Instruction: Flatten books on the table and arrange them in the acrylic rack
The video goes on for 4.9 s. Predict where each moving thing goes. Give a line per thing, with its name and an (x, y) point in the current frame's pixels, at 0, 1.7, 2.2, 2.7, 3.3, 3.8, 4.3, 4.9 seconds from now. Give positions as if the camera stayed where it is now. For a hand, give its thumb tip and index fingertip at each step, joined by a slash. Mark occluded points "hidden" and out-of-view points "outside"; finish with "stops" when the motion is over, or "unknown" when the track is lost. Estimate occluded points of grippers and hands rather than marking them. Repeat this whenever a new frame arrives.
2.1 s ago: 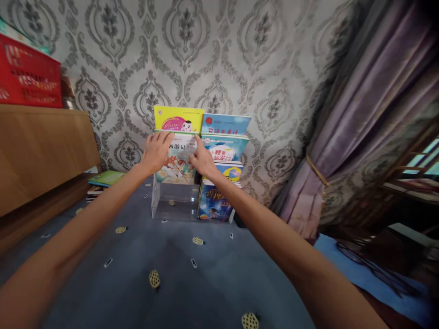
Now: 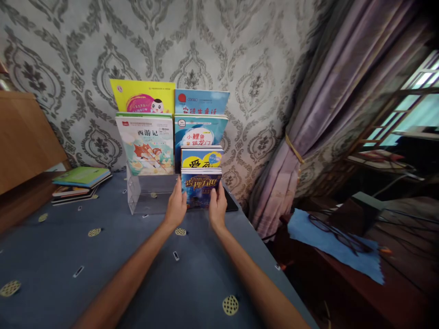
green paperback with a boy on the front cover: (82, 176) (82, 176) (82, 176) (81, 175) (75, 177) (70, 179) (73, 209) (82, 232)
left hand: (185, 191)/(181, 175) (181, 167)/(180, 150) (128, 210)/(134, 204) (86, 190)/(84, 181) (85, 192)/(81, 188) (64, 196)/(70, 190) (56, 241)/(74, 227) unknown
right hand: (214, 189)/(216, 179) (224, 161)/(219, 156) (170, 242)/(163, 237) (118, 261)/(114, 255) (119, 260)/(116, 254) (120, 261)/(116, 254) (118, 263)/(116, 255) (147, 251)/(140, 245)

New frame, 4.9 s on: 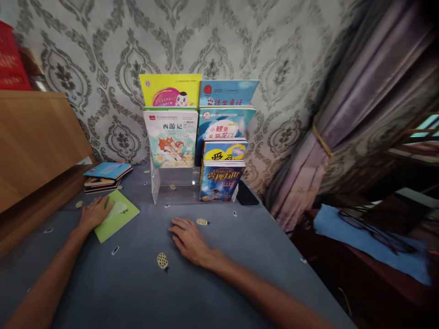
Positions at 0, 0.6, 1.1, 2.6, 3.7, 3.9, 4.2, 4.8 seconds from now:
green paperback with a boy on the front cover: (114, 217) (124, 239) (174, 254) (198, 251) (202, 254) (201, 255) (202, 280) (221, 318)
right hand: (173, 237)/(166, 231) (181, 235)/(175, 229) (188, 228)/(181, 221) (208, 212)/(202, 202) (197, 238)/(192, 226) (196, 259)/(190, 240) outside/(194, 279) (226, 292)/(213, 279)

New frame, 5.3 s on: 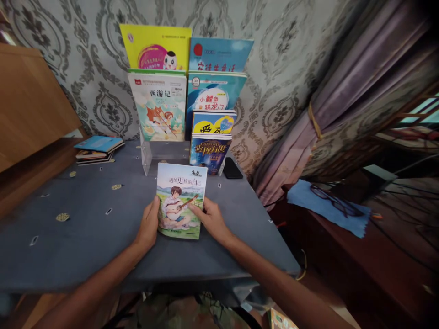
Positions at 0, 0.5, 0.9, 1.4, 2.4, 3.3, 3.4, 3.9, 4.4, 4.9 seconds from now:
green paperback with a boy on the front cover: (180, 202) (177, 203) (178, 204) (179, 205) (168, 210) stops
right hand: (189, 205)/(186, 201) (184, 198)/(188, 199) (194, 200)/(194, 190) (173, 196)/(166, 190) (200, 184)/(196, 191) (207, 179)/(199, 184) (208, 179)/(200, 183) (210, 177)/(201, 176) (196, 191)/(197, 198) (195, 194)/(194, 197)

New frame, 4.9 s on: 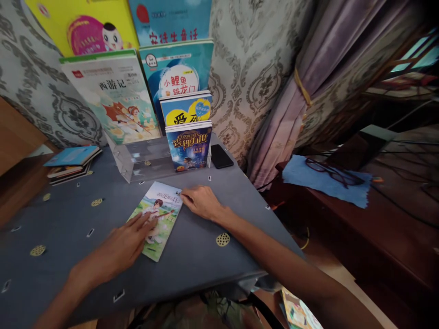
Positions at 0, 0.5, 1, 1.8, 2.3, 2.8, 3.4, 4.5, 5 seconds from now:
green paperback with a boy on the front cover: (155, 218) (155, 207) (156, 201) (155, 202) stops
left hand: (140, 236)/(159, 220) (153, 233)/(163, 217) (157, 227)/(163, 214) (148, 223)/(160, 218) (151, 228)/(162, 219) (152, 206)/(156, 197) (161, 184)/(167, 182) (141, 239)/(159, 228) (131, 209)/(142, 197)
right hand: (181, 195)/(182, 198) (172, 188)/(169, 186) (171, 187)/(166, 183) (176, 194)/(167, 199) (169, 214)/(168, 220) (170, 216)/(167, 220) (170, 216)/(168, 221) (172, 209)/(170, 215) (172, 209)/(169, 212)

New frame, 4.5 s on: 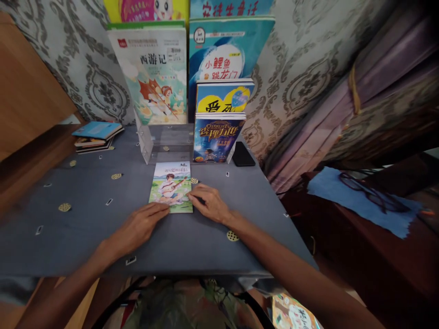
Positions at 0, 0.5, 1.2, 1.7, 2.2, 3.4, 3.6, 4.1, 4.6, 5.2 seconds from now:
green paperback with a boy on the front cover: (171, 187) (170, 188) (170, 187) (172, 188) (173, 189) (180, 191) (176, 191) (176, 191) (177, 188) (180, 178)
left hand: (155, 217)/(173, 211) (148, 188)/(159, 179) (163, 188)/(170, 179) (160, 178)/(164, 171) (163, 179)/(164, 172) (169, 176)/(173, 171) (168, 176)/(172, 171) (163, 173)/(164, 162) unknown
right hand: (189, 196)/(186, 201) (189, 196)/(184, 198) (171, 199)/(165, 193) (177, 183)/(181, 170) (182, 183)/(185, 171) (182, 182)/(188, 170) (178, 196)/(185, 180) (177, 204)/(183, 186) (187, 194)/(192, 176) (201, 170)/(194, 162)

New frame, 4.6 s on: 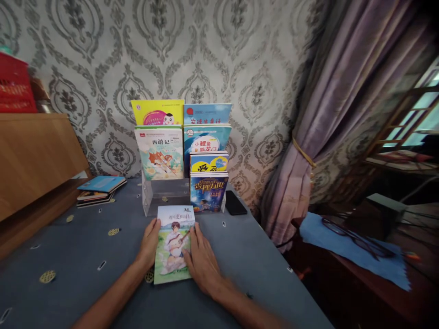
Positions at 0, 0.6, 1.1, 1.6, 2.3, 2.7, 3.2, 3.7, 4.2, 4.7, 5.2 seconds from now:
green paperback with a boy on the front cover: (175, 242) (178, 230) (183, 232) (182, 229) (152, 230) (155, 225) (152, 173) (155, 175) (156, 168) (157, 175) (158, 175)
right hand: (185, 249)/(189, 228) (197, 221)/(191, 214) (194, 231)/(194, 219) (191, 230)/(191, 219) (178, 239)/(171, 221) (179, 231)/(172, 224) (177, 178)/(168, 172) (176, 182)/(169, 178) (175, 176)/(170, 171) (172, 179)/(171, 170) (171, 183)/(176, 168)

